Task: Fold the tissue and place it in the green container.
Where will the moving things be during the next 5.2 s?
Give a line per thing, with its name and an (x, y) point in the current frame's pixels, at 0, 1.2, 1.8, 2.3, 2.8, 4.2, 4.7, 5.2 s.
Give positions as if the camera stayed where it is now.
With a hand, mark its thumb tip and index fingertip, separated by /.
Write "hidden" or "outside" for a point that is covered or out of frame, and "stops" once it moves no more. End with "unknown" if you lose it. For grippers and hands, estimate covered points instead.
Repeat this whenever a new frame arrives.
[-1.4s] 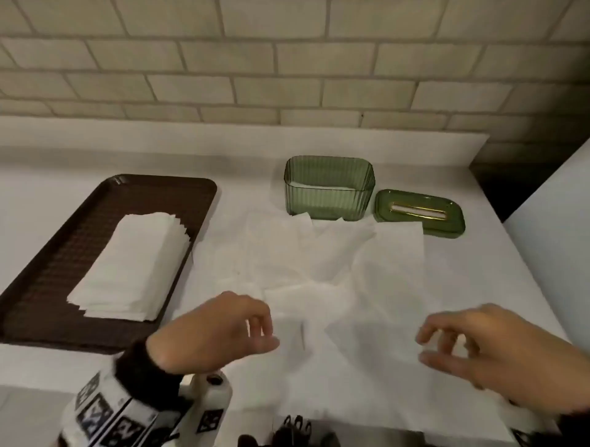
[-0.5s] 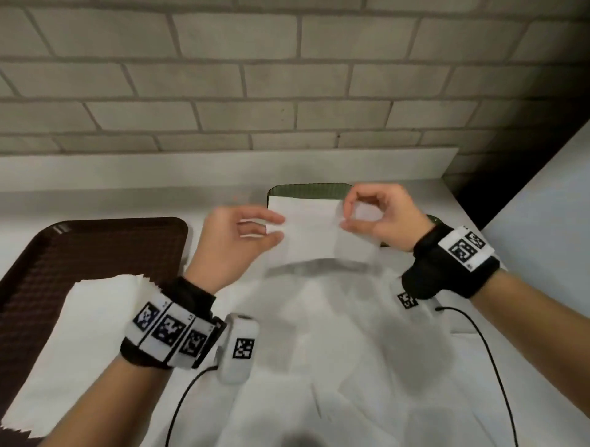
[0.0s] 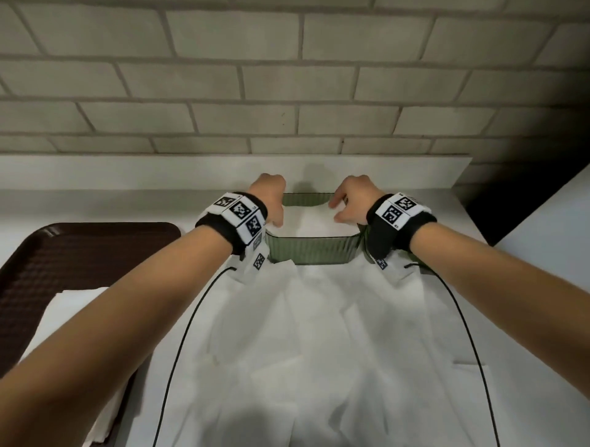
white tissue: hidden (394, 346) (317, 193) (309, 217) (305, 217) hidden hidden hidden
white tissue: hidden (306, 349) (306, 349) (274, 311) (265, 317) (309, 221) (310, 229) (305, 232)
left hand: (283, 224)/(276, 212) (272, 355)/(268, 319) (268, 346)/(273, 331) (265, 334)/(253, 337) (253, 314)/(249, 310) (280, 229)/(278, 221) (307, 224)/(282, 243) (241, 278)/(246, 282)
right hand: (336, 217)/(332, 207) (374, 314)/(363, 305) (347, 170)/(358, 168) (327, 202)/(338, 194) (324, 206)/(337, 192) (342, 222)/(341, 220) (311, 225)/(336, 249) (291, 302)/(288, 292)

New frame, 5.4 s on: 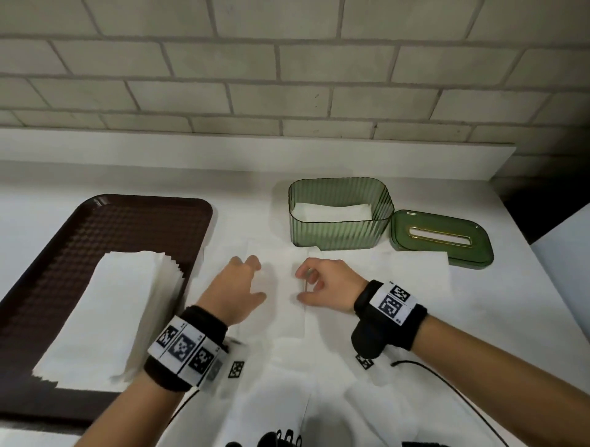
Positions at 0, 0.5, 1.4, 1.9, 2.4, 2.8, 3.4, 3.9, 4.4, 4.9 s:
white tissue: (281, 293) (278, 284) (336, 181) (339, 210) stops
white tissue: hidden hidden hidden hidden hidden hidden hidden (279, 285) (270, 277) (299, 270)
left hand: (265, 293)/(260, 269) (255, 284)/(244, 259) (302, 178)/(287, 155) (311, 207)/(308, 207) (327, 213)/(295, 236) (348, 213)/(306, 237) (320, 235)/(303, 229) (263, 291)/(247, 264) (264, 275)/(244, 247) (284, 277)/(283, 257)
right hand: (296, 298)/(297, 278) (294, 281)/(293, 262) (363, 177)/(372, 168) (365, 205)/(367, 172) (344, 207)/(369, 235) (344, 198)/(367, 233) (356, 232)/(367, 231) (306, 289)/(308, 272) (282, 283)/(297, 255) (316, 261)/(322, 215)

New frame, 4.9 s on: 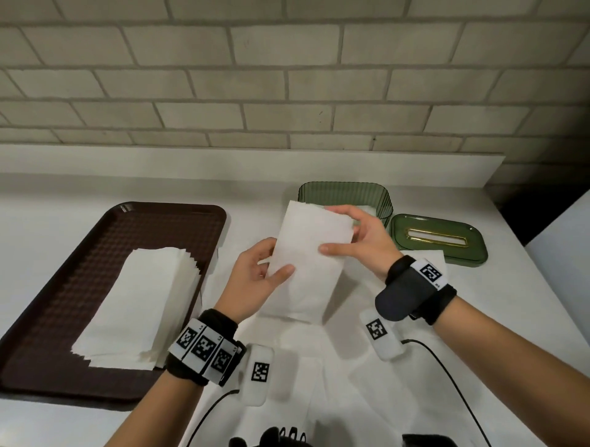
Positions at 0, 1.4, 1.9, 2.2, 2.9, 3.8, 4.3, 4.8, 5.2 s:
white tissue: (307, 261) (334, 279) (332, 271) (344, 206) (342, 209) stops
white tissue: hidden hidden hidden hidden hidden hidden (350, 309) (349, 312) (332, 306)
left hand: (294, 266)/(292, 249) (328, 287)/(318, 274) (321, 259)/(314, 253) (314, 192)/(303, 182) (317, 208)/(323, 196) (323, 201)/(321, 209) (314, 295)/(308, 274) (313, 293)/(315, 270) (298, 274)/(316, 272)
right hand: (321, 252)/(327, 213) (353, 286)/(359, 269) (361, 261)/(367, 252) (383, 191)/(402, 179) (370, 209)/(370, 209) (358, 184)/(369, 208) (350, 313)/(344, 287) (345, 294)/(350, 287) (344, 273)/(350, 267)

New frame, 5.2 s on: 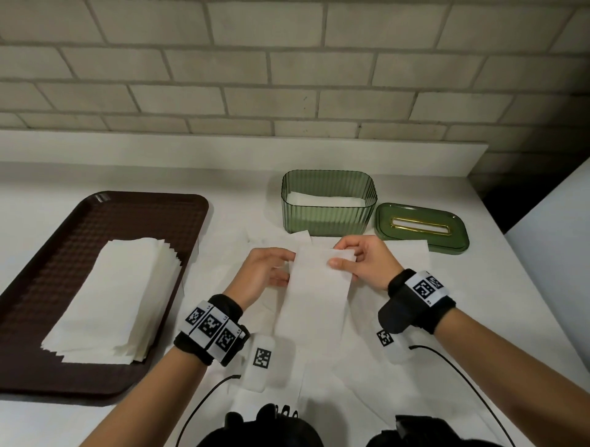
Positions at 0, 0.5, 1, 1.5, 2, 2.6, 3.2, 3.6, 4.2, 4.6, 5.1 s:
white tissue: (315, 295) (310, 272) (320, 236) (316, 253) (317, 259) (316, 258) (318, 242) (328, 154) (328, 192) stops
left hand: (281, 264)/(299, 261) (305, 256)/(291, 216) (289, 251)/(286, 246) (296, 260)/(280, 237) (305, 258)/(299, 241) (303, 259)/(290, 241) (295, 242)/(288, 231) (298, 155)/(295, 153) (302, 207)/(301, 191) (308, 192)/(299, 200) (314, 194)/(306, 202)
right hand: (328, 263)/(334, 256) (316, 258)/(326, 247) (345, 246)/(351, 222) (340, 260)/(347, 237) (350, 239)/(343, 242) (340, 255)/(343, 245) (348, 248)/(350, 225) (356, 159)/(365, 143) (353, 195)/(352, 197) (337, 188)/(353, 205) (335, 185)/(357, 207)

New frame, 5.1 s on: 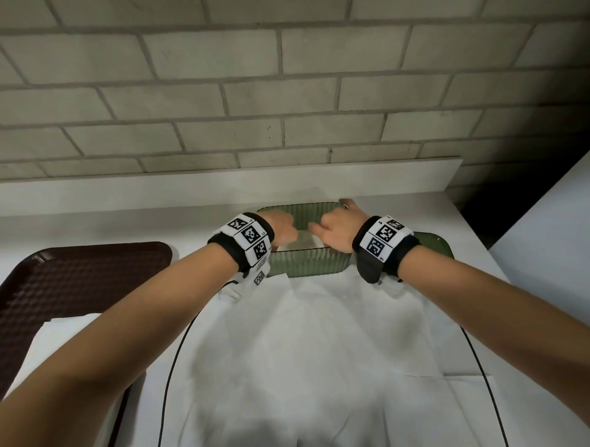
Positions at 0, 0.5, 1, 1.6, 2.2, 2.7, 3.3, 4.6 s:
white tissue: (302, 240) (303, 269) stops
white tissue: hidden (390, 316) (388, 317) (397, 313) (363, 314) (349, 339) (391, 337) hidden
white tissue: hidden hidden (297, 344) (299, 353) (284, 352) (305, 365) (275, 352) (302, 337)
left hand: (289, 234)/(281, 243) (279, 242)/(286, 252) (295, 365)/(271, 325) (291, 354)/(291, 339) (271, 336)/(265, 321) (311, 341)/(326, 341) (274, 338)/(273, 332) (273, 294)/(255, 306)
right hand: (310, 222)/(336, 244) (391, 302)/(397, 299) (394, 324)/(405, 291) (407, 303)/(415, 300) (380, 298)/(373, 285) (364, 321)/(352, 305) (399, 323)/(401, 308) (313, 317)/(315, 281)

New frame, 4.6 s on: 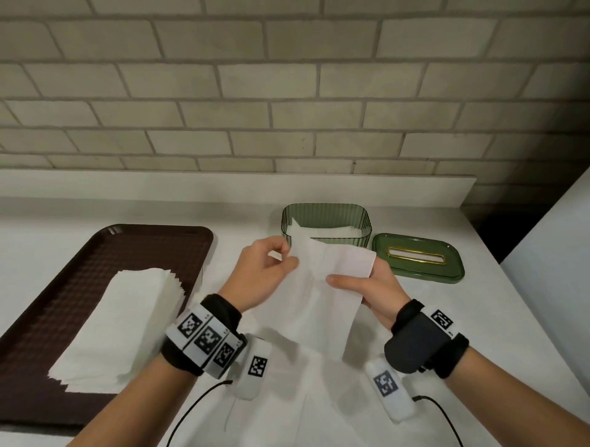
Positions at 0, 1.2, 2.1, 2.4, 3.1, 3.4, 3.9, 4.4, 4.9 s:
white tissue: hidden hidden hidden hidden (349, 236) (319, 212) (324, 222) (329, 226) (329, 226)
white tissue: (318, 293) (323, 196) (342, 221) (342, 221) (342, 221) hidden hidden hidden hidden
left hand: (297, 258)/(283, 265) (294, 201)/(292, 197) (313, 225)/(305, 240) (328, 228)/(336, 233) (330, 258)/(322, 251) (292, 207)/(288, 196) (298, 214)/(302, 195) (312, 232)/(312, 232) (319, 326)/(304, 298)
right hand: (328, 280)/(332, 255) (347, 194)/(357, 190) (358, 204)/(354, 218) (372, 291)/(364, 277) (361, 212)/(359, 200) (343, 186)/(344, 185) (347, 215)/(352, 201) (360, 240)/(368, 240) (368, 304)/(371, 287)

